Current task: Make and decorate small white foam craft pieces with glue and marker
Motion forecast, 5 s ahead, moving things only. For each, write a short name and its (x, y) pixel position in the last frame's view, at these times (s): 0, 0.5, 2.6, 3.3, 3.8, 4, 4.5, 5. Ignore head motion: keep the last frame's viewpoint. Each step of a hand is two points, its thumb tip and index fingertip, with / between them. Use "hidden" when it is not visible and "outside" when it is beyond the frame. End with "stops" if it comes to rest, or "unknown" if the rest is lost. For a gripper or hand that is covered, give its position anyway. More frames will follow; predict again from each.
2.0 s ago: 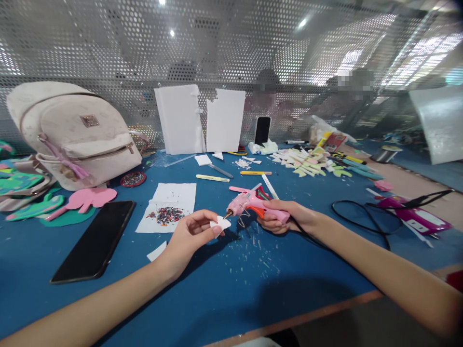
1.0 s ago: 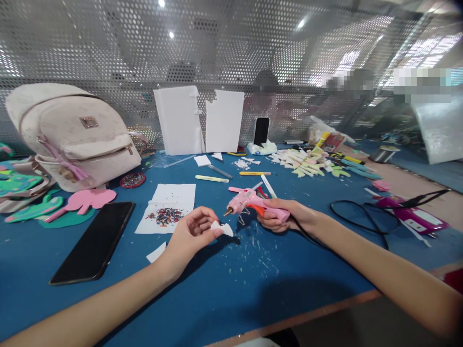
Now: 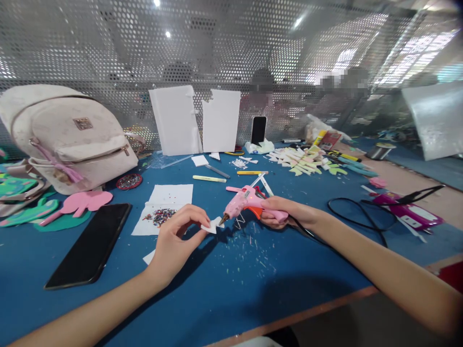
pink hot glue gun: (248, 200) (248, 201) (256, 183) (254, 194) (248, 201) stops
white foam triangle: (149, 258) (149, 258) (153, 253) (202, 235) (208, 227) (210, 230) (210, 230) (205, 228)
left hand: (212, 224)/(210, 227) (214, 226)/(210, 229) (149, 256)/(156, 242) (203, 234)/(197, 235) (209, 229)/(207, 231) (210, 232)/(207, 232) (211, 233)/(207, 232) (206, 227)/(206, 228)
right hand: (260, 204)/(274, 217) (259, 203)/(274, 218) (265, 186)/(275, 202) (263, 196)/(275, 213) (261, 203)/(272, 220) stops

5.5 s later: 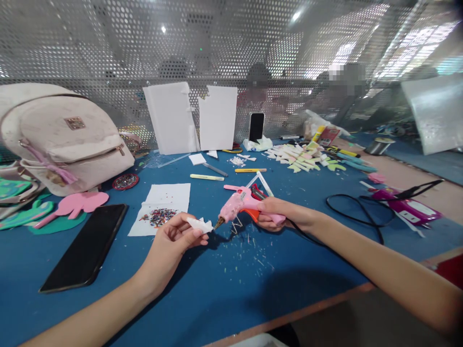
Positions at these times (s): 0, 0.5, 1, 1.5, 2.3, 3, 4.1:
white foam triangle: (199, 227) (207, 232) (207, 232) (206, 231) (212, 238) (214, 239) (218, 245)
left hand: (202, 226)/(201, 226) (207, 231)/(205, 232) (206, 230)/(206, 231) (205, 230)/(206, 229) (211, 237)/(209, 236) (212, 238)/(210, 239) (214, 240)/(212, 243)

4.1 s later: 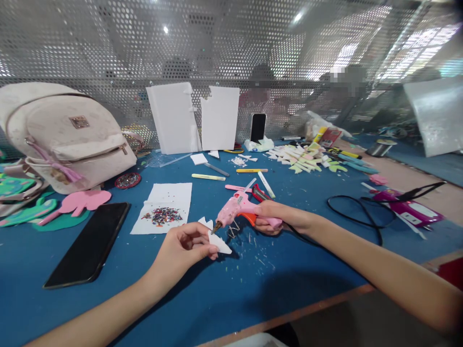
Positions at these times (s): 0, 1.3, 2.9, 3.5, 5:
white foam triangle: (219, 244) (211, 233) (209, 231) (212, 233) (220, 244)
left hand: (216, 239)/(214, 242) (208, 231)/(209, 231) (207, 230)/(208, 230) (209, 231)/(209, 231) (216, 238)/(215, 241)

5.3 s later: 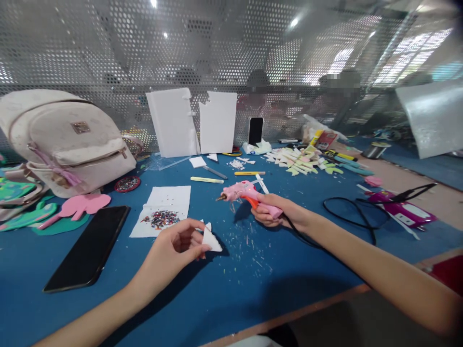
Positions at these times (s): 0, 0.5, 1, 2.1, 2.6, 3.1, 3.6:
pink hot glue gun: (248, 193) (296, 161) hidden hidden (298, 171) (304, 175) (305, 175)
white foam triangle: (211, 240) (177, 242) (175, 244) stops
left hand: (210, 244)/(206, 233) (176, 246)/(179, 232) (166, 240)/(171, 230) (169, 244)/(176, 238) (167, 245)/(176, 240) (167, 245)/(175, 239) (165, 244)/(170, 236)
right hand: (254, 195)/(268, 212) (302, 163)/(307, 182) unknown

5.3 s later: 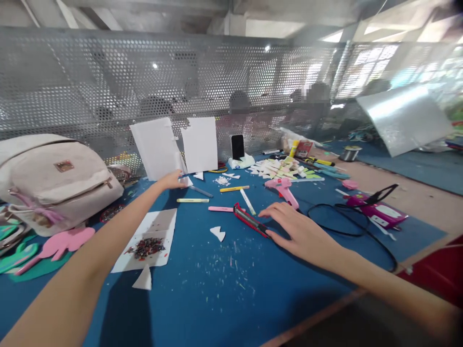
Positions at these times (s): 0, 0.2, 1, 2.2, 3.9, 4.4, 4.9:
white foam square: hidden hidden (212, 231) (208, 272) hidden hidden (198, 278)
red utility knife: (255, 224) (255, 224) (255, 224) (255, 224) (231, 271) (212, 259) (237, 275)
right hand: (269, 229)/(260, 219) (272, 232)/(262, 223) (213, 221)/(214, 228) (203, 251)/(207, 249) (217, 273)/(206, 263) (213, 260)/(212, 265) (214, 277)/(210, 268)

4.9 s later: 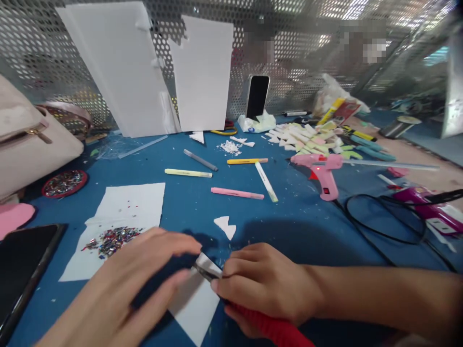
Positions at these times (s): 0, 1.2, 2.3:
red utility knife: (264, 320) (265, 330) (270, 328)
left hand: (179, 266)/(194, 248) (258, 132)/(250, 146) (229, 151)/(241, 137)

